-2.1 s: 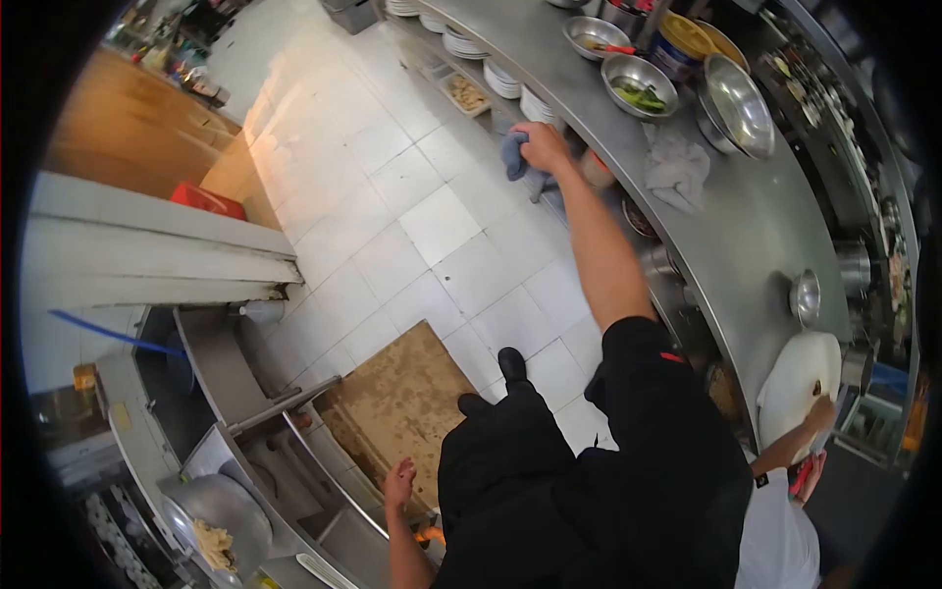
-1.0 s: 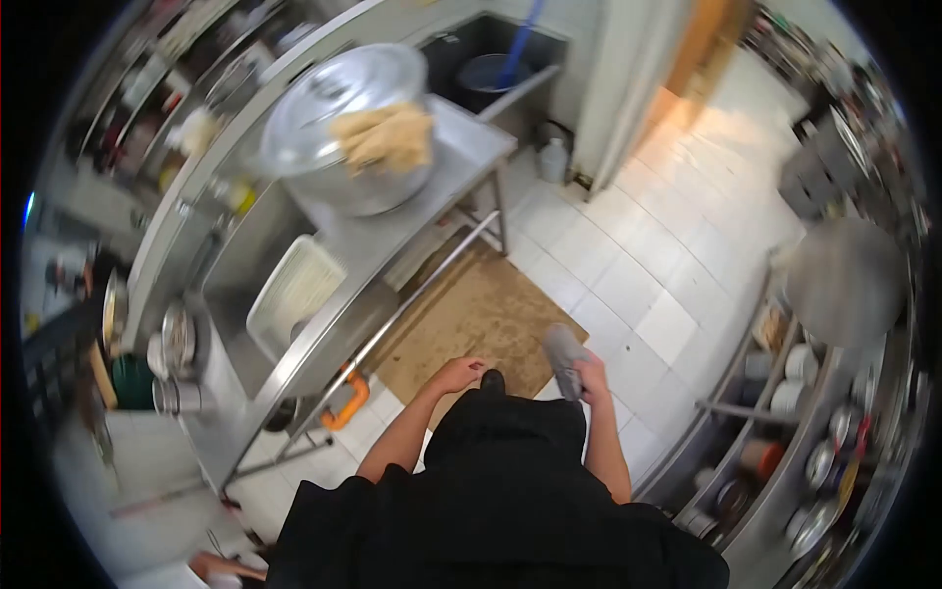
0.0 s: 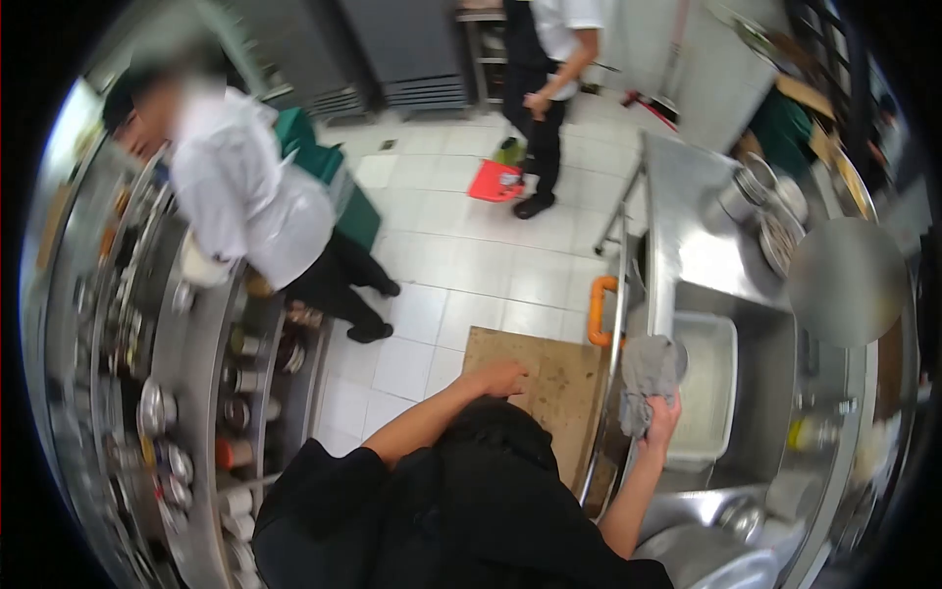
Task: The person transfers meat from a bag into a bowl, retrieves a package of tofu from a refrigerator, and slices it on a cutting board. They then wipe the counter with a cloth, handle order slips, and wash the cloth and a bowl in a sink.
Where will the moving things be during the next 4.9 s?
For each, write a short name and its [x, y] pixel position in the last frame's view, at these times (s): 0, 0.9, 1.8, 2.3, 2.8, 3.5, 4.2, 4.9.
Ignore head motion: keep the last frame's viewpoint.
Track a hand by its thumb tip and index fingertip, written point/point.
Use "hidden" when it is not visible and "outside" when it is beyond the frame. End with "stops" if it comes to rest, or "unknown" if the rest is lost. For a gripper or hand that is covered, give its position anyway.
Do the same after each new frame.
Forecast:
gray cloth: [649, 377] [304, 320] [254, 392] [187, 373] [177, 337] [182, 345] [174, 349] [163, 359]
blue cloth: hidden hidden [235, 377] [191, 357] [164, 343] [178, 329] [166, 332] [164, 351]
small empty steel bowl: [184, 294] [184, 294] [184, 294] [184, 294] [190, 304] [190, 314] [162, 325] [185, 326]
left hand: [522, 391]/[527, 374] [289, 356]/[305, 350] [248, 389]/[254, 391] [187, 365]/[184, 380] [180, 338]/[167, 339] [183, 353]/[179, 338] [172, 352]/[169, 340] [162, 360]/[157, 352]
right hand: [651, 396]/[660, 371] [300, 320]/[300, 312] [186, 338]/[186, 338] [191, 300]/[194, 299] [193, 298]/[195, 300] [191, 301]/[194, 299] [162, 310]/[164, 310] [185, 311]/[198, 308]

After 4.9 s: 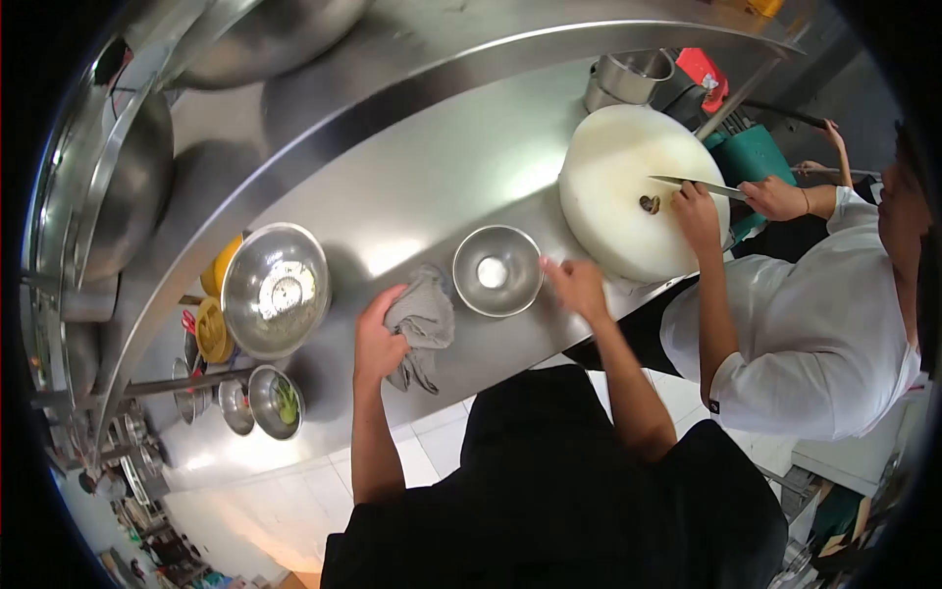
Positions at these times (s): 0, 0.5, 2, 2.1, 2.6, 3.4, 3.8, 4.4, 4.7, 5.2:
gray cloth: [421, 322] [453, 320] [557, 410] [543, 430] [699, 523] [762, 575] outside outside outside outside
blue cloth: [433, 305] [399, 307] hidden hidden hidden [770, 566] [758, 585] stops
small empty steel bowl: [497, 271] [432, 263] [544, 251] [544, 251] hidden hidden hidden hidden hidden hidden
left hand: [419, 326]/[410, 287] [458, 294]/[449, 270] [563, 402]/[575, 375] [545, 431]/[561, 405] [701, 524]/[713, 514] [762, 577]/[773, 571] outside outside outside outside
right hand: [535, 264]/[556, 280] [471, 265]/[474, 262] [627, 542]/[627, 534] [635, 554]/[636, 546] outside outside outside outside outside outside

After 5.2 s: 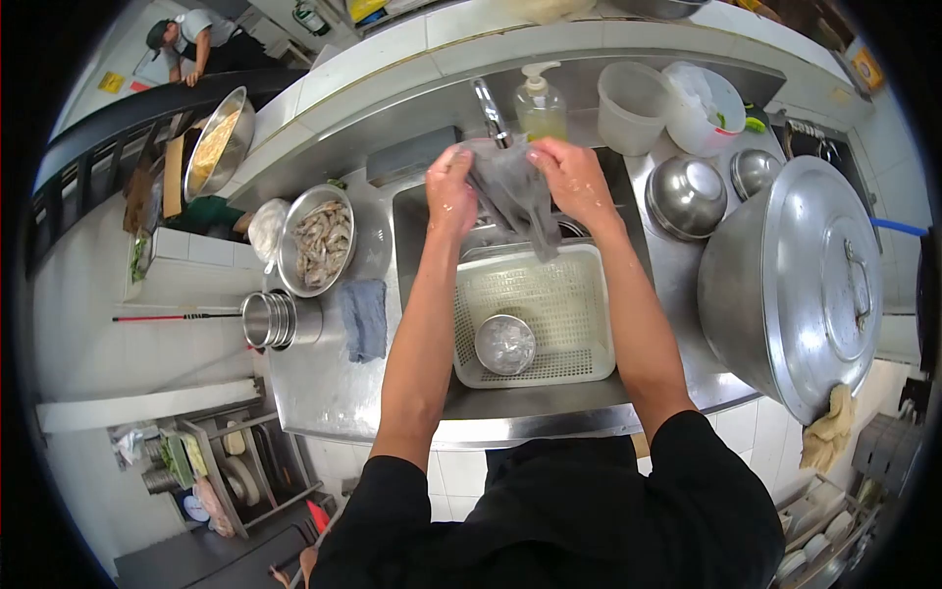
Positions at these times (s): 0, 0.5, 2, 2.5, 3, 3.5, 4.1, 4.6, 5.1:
gray cloth: [514, 191] [533, 198] [583, 205] [469, 251] [534, 220] [526, 204] [520, 237] [556, 230] [507, 212]
left hand: [479, 154]/[490, 143] [506, 187]/[508, 169] [566, 192]/[577, 154] [452, 284]/[403, 259] [527, 207]/[525, 188] [514, 187]/[507, 170] [509, 242]/[534, 246] [557, 240]/[564, 216] [495, 200]/[488, 203]
right hand: [531, 152]/[533, 148] [554, 194]/[555, 180] [585, 232]/[584, 202] [505, 221]/[505, 210] [521, 201]/[530, 197] [554, 194]/[533, 183] [525, 205]/[511, 206] [553, 204]/[541, 202] [518, 191]/[518, 183]

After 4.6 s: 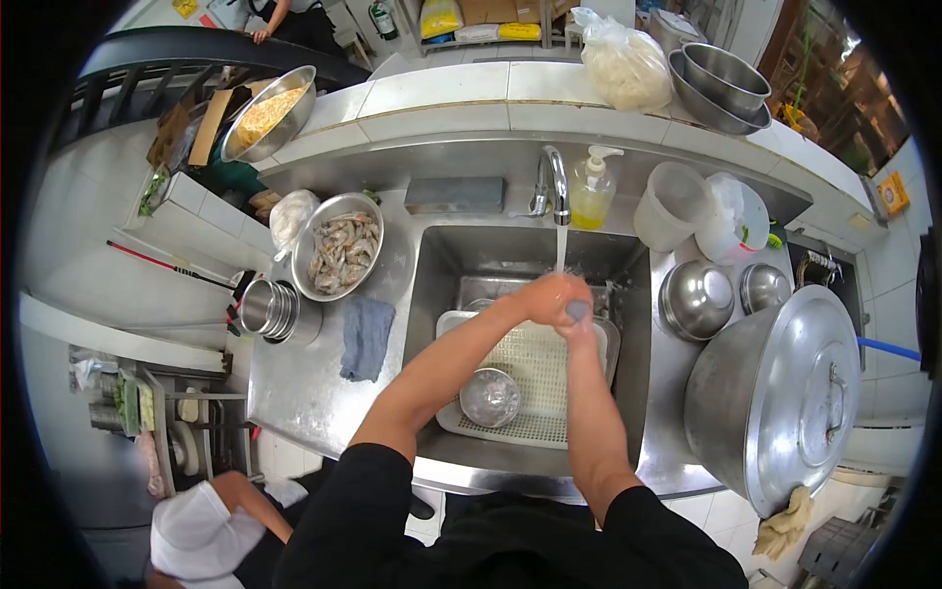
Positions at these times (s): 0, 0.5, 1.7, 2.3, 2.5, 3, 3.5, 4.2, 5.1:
gray cloth: [575, 306] [535, 277] [561, 301] [542, 276] [549, 265] [557, 270] [553, 274] [563, 285] [552, 298]
left hand: [577, 317]/[588, 296] [528, 264]/[520, 264] [545, 315]/[550, 289] [553, 278]/[544, 259] [539, 259]/[538, 257] [582, 250]/[590, 264] [537, 260]/[550, 261] [563, 273]/[576, 276] [567, 303]/[566, 305]
right hand: [578, 280]/[566, 276] [551, 261]/[552, 253] [567, 266]/[560, 265] [560, 256]/[558, 253] [561, 252]/[572, 245] [527, 291]/[528, 288] [560, 272]/[581, 248] [533, 304]/[534, 293] [495, 333]/[492, 324]

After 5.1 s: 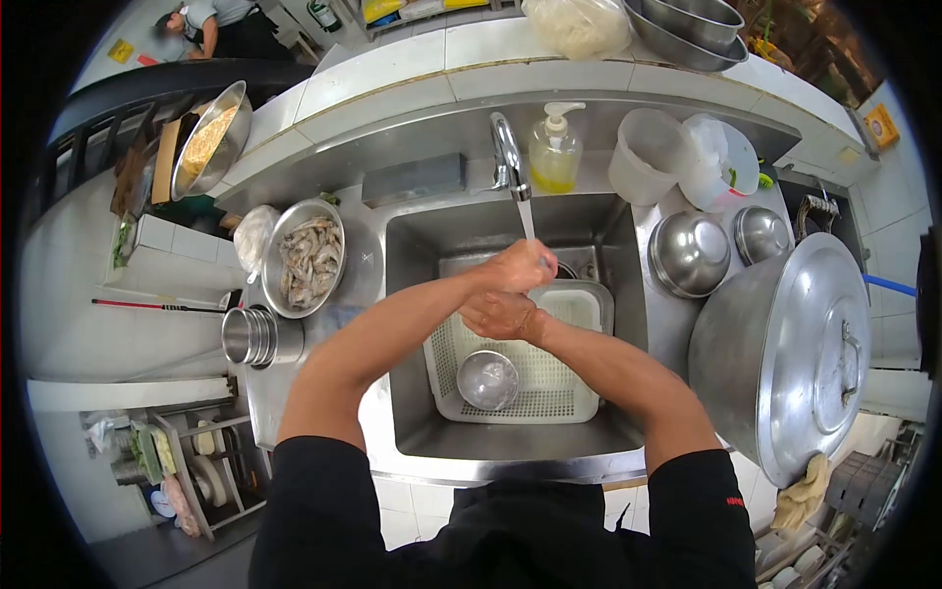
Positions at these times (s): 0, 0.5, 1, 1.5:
gray cloth: [527, 280] [482, 379] [319, 436] [329, 440]
left hand: [545, 281]/[546, 282] [489, 369]/[493, 366] [316, 403]/[306, 394] [488, 283]/[485, 306]
right hand: [475, 323]/[470, 314] [448, 434]/[451, 429] [444, 421]/[437, 417] [545, 249]/[541, 242]

